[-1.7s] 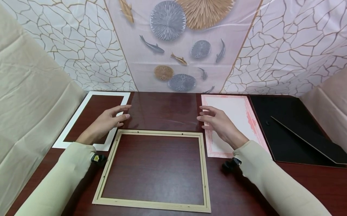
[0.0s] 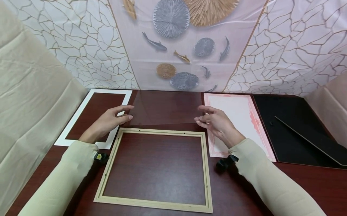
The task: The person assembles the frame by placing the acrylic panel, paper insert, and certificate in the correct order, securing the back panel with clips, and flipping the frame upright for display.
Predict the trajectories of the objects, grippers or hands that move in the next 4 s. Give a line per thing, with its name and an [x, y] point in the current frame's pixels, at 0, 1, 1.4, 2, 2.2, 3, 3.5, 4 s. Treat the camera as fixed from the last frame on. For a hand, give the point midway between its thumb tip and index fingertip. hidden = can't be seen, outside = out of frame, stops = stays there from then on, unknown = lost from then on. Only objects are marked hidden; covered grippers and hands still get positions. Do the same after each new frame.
clear acrylic sheet: [165, 109] [165, 114] [166, 118] [165, 126] [164, 128] [159, 154] [159, 165] [159, 166]
left hand: [137, 112] [135, 115] [135, 121] [134, 126] [133, 132] [122, 156] [121, 166] [121, 167]
right hand: [203, 112] [207, 117] [208, 120] [212, 126] [211, 130] [208, 156] [205, 166] [205, 166]

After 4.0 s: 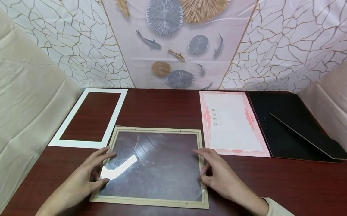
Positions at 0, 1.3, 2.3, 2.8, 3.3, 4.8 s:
clear acrylic sheet: [155, 164] [155, 164] [155, 157] [158, 142] [160, 134] [160, 129]
light wooden picture frame: [153, 164] [153, 164] [155, 158] [158, 143] [160, 134] [160, 130]
left hand: [117, 166] [121, 176] [124, 174] [129, 157] [131, 147] [114, 124]
right hand: [201, 163] [197, 169] [180, 179] [182, 159] [185, 147] [186, 141]

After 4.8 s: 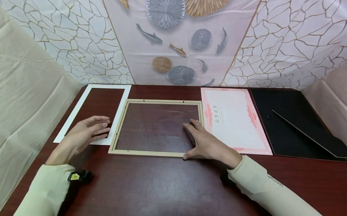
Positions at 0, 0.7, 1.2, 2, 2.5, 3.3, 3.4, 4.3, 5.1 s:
white paper mat border: [95, 113] [95, 113] [95, 113] [95, 113] [92, 112] [98, 113] [98, 113] [148, 130] [158, 129]
left hand: [113, 121] [114, 120] [116, 120] [121, 124] [115, 128] [102, 141] [102, 143] [117, 149] [128, 150]

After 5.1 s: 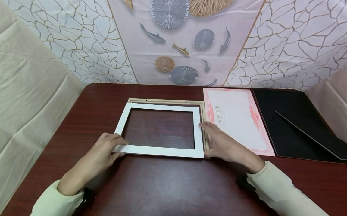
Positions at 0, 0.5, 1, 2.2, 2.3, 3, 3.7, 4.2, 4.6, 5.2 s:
pink-bordered certificate: [234, 119] [234, 119] [234, 119] [234, 119] [234, 119] [234, 119] [234, 119] [233, 119] [229, 119] [227, 119]
left hand: [131, 149] [136, 144] [137, 144] [139, 145] [139, 145] [137, 138] [134, 137] [133, 137] [128, 137] [128, 138]

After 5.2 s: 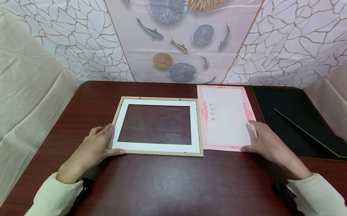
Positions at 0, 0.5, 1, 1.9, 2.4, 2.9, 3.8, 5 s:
light wooden picture frame: [156, 125] [156, 125] [156, 125] [156, 125] [156, 125] [156, 125] [156, 125] [165, 128]
white paper mat border: [156, 124] [156, 124] [156, 124] [156, 124] [156, 124] [156, 124] [156, 124] [165, 128]
pink-bordered certificate: [227, 117] [227, 117] [227, 116] [227, 115] [230, 114] [233, 113] [228, 100] [164, 128]
right hand: [247, 133] [253, 131] [253, 130] [253, 121] [257, 122] [261, 121] [264, 107] [199, 132]

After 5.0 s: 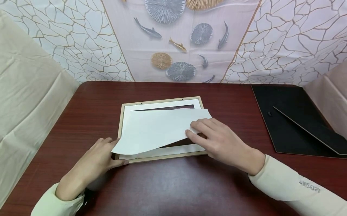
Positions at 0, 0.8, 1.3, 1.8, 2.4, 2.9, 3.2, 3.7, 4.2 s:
pink-bordered certificate: [163, 128] [169, 135] [171, 130] [170, 130] [174, 135] [177, 139] [177, 140] [178, 141] [180, 135]
right hand: [198, 131] [208, 137] [211, 122] [210, 131] [210, 128] [210, 144] [221, 128] [221, 124] [221, 124]

